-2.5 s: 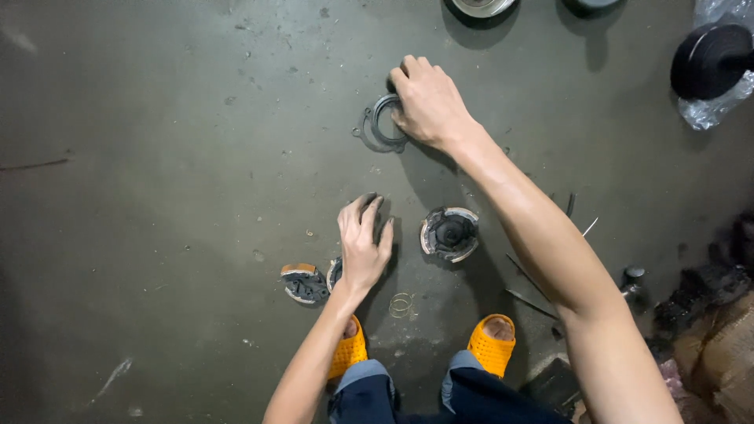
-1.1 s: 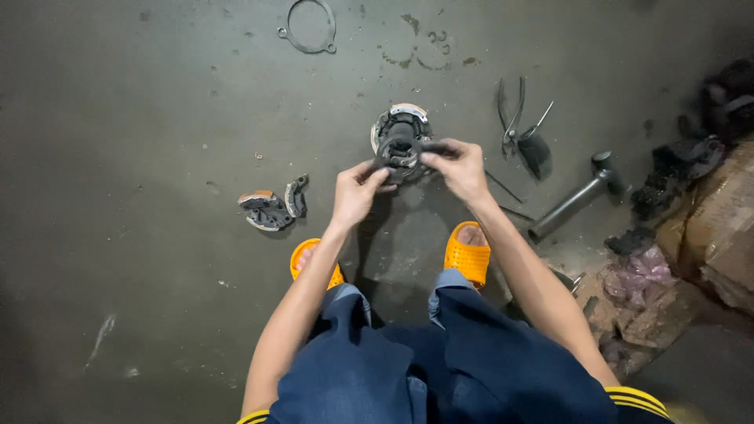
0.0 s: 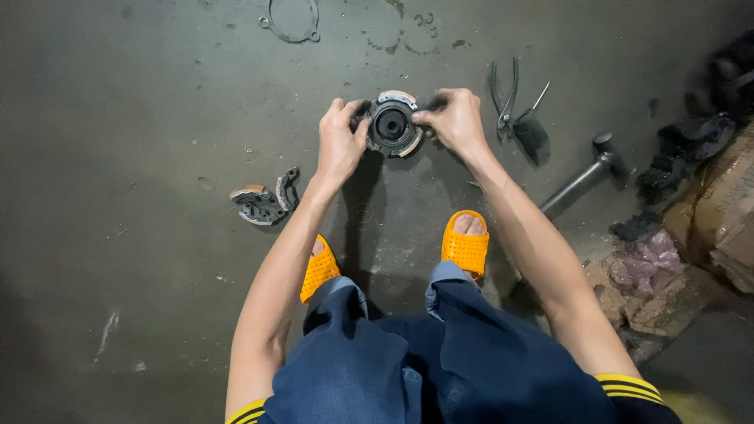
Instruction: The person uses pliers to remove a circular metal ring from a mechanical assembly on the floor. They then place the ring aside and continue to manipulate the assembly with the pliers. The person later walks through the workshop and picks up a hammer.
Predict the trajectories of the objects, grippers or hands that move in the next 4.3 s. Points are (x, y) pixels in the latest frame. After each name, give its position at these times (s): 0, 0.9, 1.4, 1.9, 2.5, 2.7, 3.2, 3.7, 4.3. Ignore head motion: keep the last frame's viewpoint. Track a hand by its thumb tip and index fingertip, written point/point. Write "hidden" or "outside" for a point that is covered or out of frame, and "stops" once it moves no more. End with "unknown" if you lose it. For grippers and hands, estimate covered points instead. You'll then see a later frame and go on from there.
metal pliers: (503, 104) (500, 101) (466, 114) (480, 99) (458, 124) (466, 119) (422, 144) (446, 107) (464, 92)
left hand: (367, 119)/(365, 104) (373, 122)/(363, 104) (375, 124)/(365, 106) (377, 122)/(365, 108) (376, 120)/(362, 107) (378, 122)/(364, 108) (378, 117)/(361, 108) (378, 121)/(367, 108) (297, 62)/(293, 58)
right hand: (410, 117)/(426, 110) (486, 118)/(520, 109) (460, 112)/(461, 111) (481, 96)/(472, 89) (461, 119)/(457, 130) (461, 109)/(461, 121) (409, 135)/(413, 148) (435, 92)/(441, 117) (422, 102)/(428, 95)

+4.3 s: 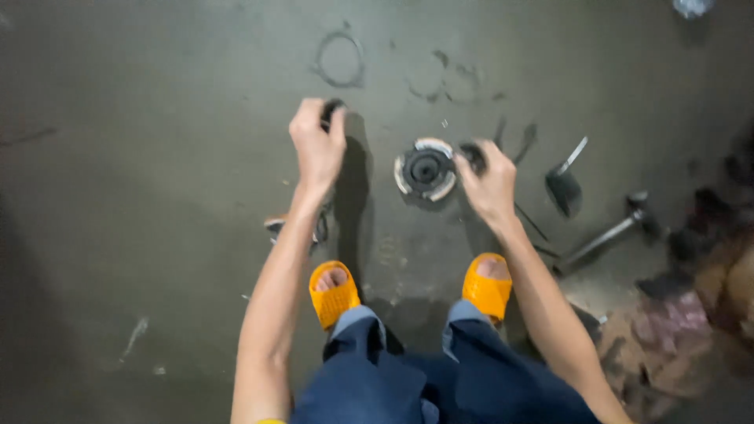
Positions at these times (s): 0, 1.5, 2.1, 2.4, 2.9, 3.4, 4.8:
flat metal ring with three eyelets: (341, 59) (472, 174) (429, 175) (430, 178) (429, 179) (438, 178) (438, 178)
metal pliers: (501, 147) (509, 159) (509, 159) (509, 159) (509, 159) (514, 160) (437, 176)
left hand: (341, 108)/(337, 105) (409, 168)/(392, 163) (397, 159)/(387, 162) (410, 165)/(391, 164) (411, 164)/(393, 162) (399, 160)/(392, 162) (418, 161)/(410, 165)
right hand: (458, 153)/(464, 147) (488, 177)/(485, 179) (447, 175)/(445, 178) (445, 175)/(445, 178) (444, 178)/(446, 183) (483, 169)/(494, 167) (437, 179)/(433, 200)

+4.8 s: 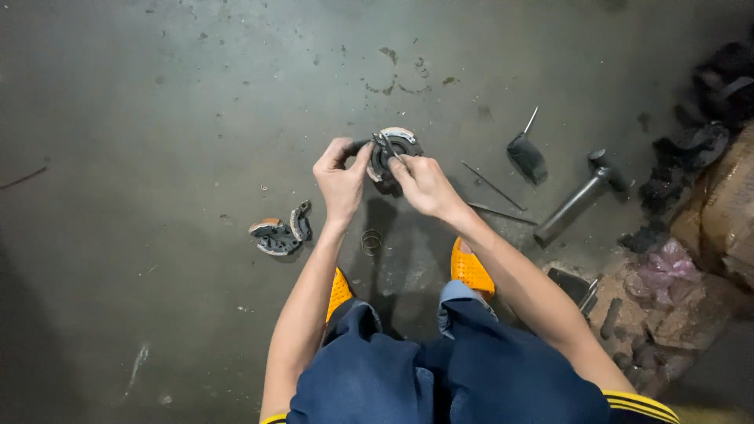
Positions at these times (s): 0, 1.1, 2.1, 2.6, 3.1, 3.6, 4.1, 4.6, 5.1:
metal pliers: (392, 153) (395, 156) (437, 212) (433, 196) (425, 194) (422, 193) stops
left hand: (373, 143)/(366, 147) (380, 148)/(378, 151) (416, 164)/(395, 173) (412, 167)/(397, 170) (408, 169)/(396, 171) (334, 144)/(328, 140) (402, 177)/(396, 176) (409, 181)/(407, 173) (399, 180)/(405, 177)
right hand: (397, 160)/(398, 181) (397, 160)/(399, 183) (430, 220)/(428, 229) (423, 202)/(424, 212) (422, 197)/(421, 206) (418, 200)/(423, 207) (413, 200)/(417, 208) (414, 203)/(417, 207) (411, 205)/(418, 213)

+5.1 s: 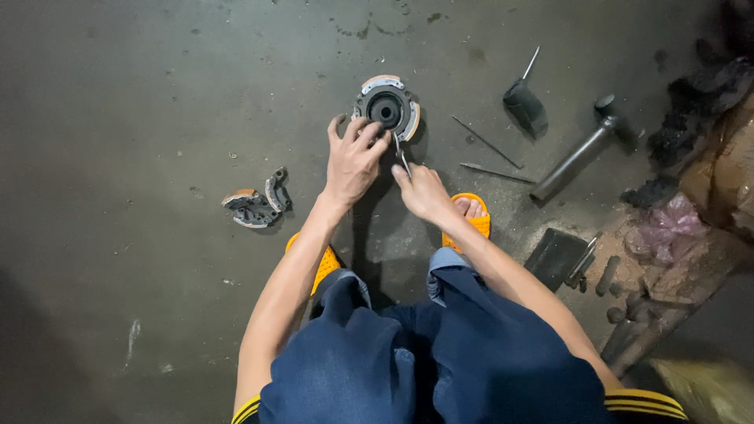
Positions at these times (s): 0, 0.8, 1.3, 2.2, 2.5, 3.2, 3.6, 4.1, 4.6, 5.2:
metal pliers: (403, 159) (450, 175) (427, 131) (380, 104) (384, 101) (457, 137) (463, 151) (421, 170) (409, 159) (403, 157)
left hand: (381, 140)/(387, 137) outside (367, 21)/(364, 24) (363, 89)/(360, 89) (363, 90)/(362, 87) (383, 141)/(415, 100) (378, 135)/(354, 139) (393, 123)/(378, 129) (385, 126)/(376, 123) (383, 123)/(376, 126)
right hand: (396, 167)/(405, 176) (444, 183)/(435, 183) (428, 141)/(434, 165) (389, 107)/(391, 144) (389, 107)/(392, 139) (460, 147)/(451, 172) (451, 163)/(440, 173) (417, 181)/(419, 186) (406, 171)/(410, 166) (393, 175)/(406, 171)

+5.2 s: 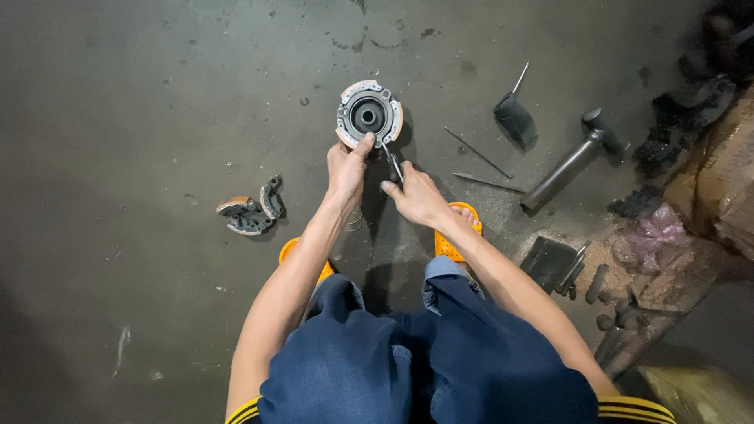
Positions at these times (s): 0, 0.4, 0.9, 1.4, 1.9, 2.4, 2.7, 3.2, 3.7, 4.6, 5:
metal pliers: (395, 165) (393, 167) (394, 168) (393, 166) (392, 167) (392, 167) (392, 166) (445, 177) (447, 162) (399, 131) (401, 126)
left hand: (375, 132)/(369, 134) (329, 136)/(321, 141) (292, 106)/(300, 102) (328, 124)/(321, 124) (373, 136)/(371, 137) (371, 152)/(372, 137) (373, 149)/(374, 139) (375, 54)/(373, 45) (381, 23)/(391, 15) (377, 109)/(374, 108) (383, 115)/(383, 112)
right hand: (385, 183)/(397, 178) (388, 176)/(393, 179) (388, 177)/(394, 177) (391, 176)/(394, 174) (388, 175)/(391, 177) (387, 174)/(390, 180) (387, 176)/(393, 180) (444, 186)/(438, 191) (440, 170)/(432, 172) (397, 135)/(404, 162) (405, 138)/(407, 166)

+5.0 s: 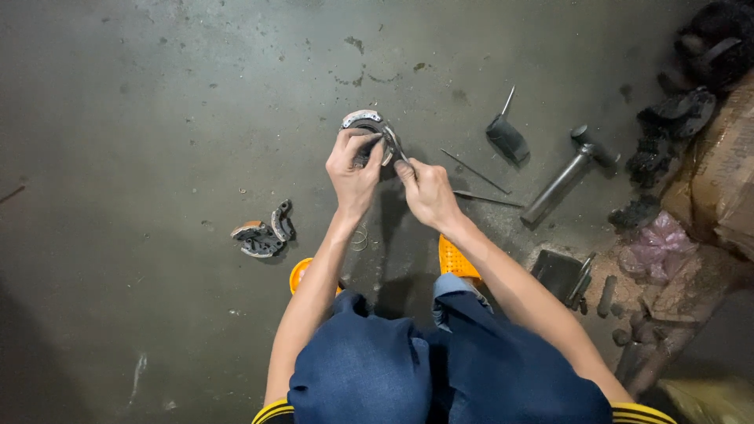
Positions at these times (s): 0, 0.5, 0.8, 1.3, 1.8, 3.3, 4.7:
metal pliers: (398, 150) (395, 149) (391, 151) (465, 176) (418, 191) (403, 178) (400, 177)
left hand: (380, 140)/(380, 137) (384, 142)/(383, 141) (379, 146)/(378, 147) (351, 155)/(318, 130) (369, 179)/(367, 111) (303, 146)/(306, 140) (378, 172)/(377, 152)
right hand: (402, 160)/(406, 186) (404, 156)/(405, 185) (400, 161)/(406, 192) (451, 166)/(446, 178) (416, 202)/(421, 210) (400, 184)/(402, 191) (398, 185)/(399, 190)

